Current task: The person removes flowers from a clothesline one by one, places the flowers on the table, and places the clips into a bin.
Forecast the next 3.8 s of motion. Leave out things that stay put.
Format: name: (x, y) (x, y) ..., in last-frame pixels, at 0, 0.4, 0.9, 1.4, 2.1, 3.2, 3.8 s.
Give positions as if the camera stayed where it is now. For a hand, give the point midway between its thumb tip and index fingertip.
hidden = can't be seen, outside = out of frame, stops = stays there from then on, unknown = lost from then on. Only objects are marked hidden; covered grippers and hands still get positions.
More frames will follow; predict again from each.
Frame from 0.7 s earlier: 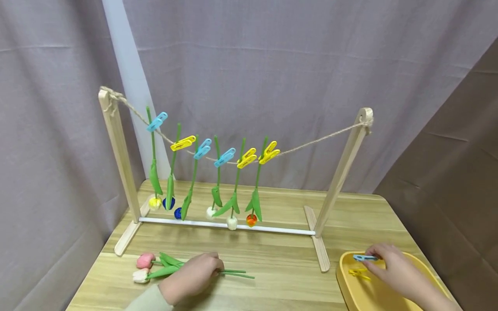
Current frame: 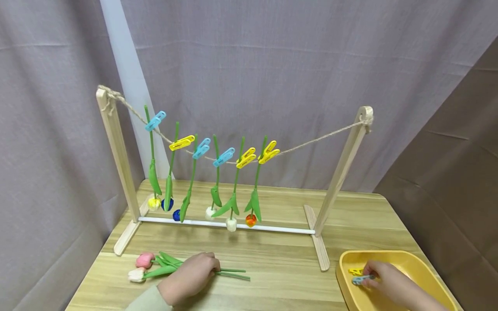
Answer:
white tulip: (175, 270) (173, 273) (172, 276) (148, 285) stops
light blue clothespin: (361, 279) (361, 282) (359, 286) (365, 290) stops
left hand: (225, 271) (224, 273) (224, 272) (238, 259) (251, 230) (266, 202) (271, 181)
right hand: (369, 277) (369, 280) (369, 278) (355, 251) (331, 214) (295, 166) (279, 149)

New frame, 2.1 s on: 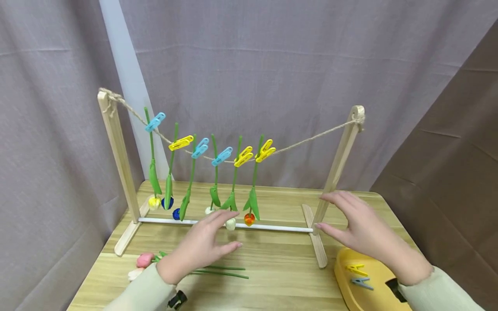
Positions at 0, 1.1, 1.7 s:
left hand: (249, 227) (264, 200) (268, 179)
right hand: (327, 210) (290, 163) (275, 148)

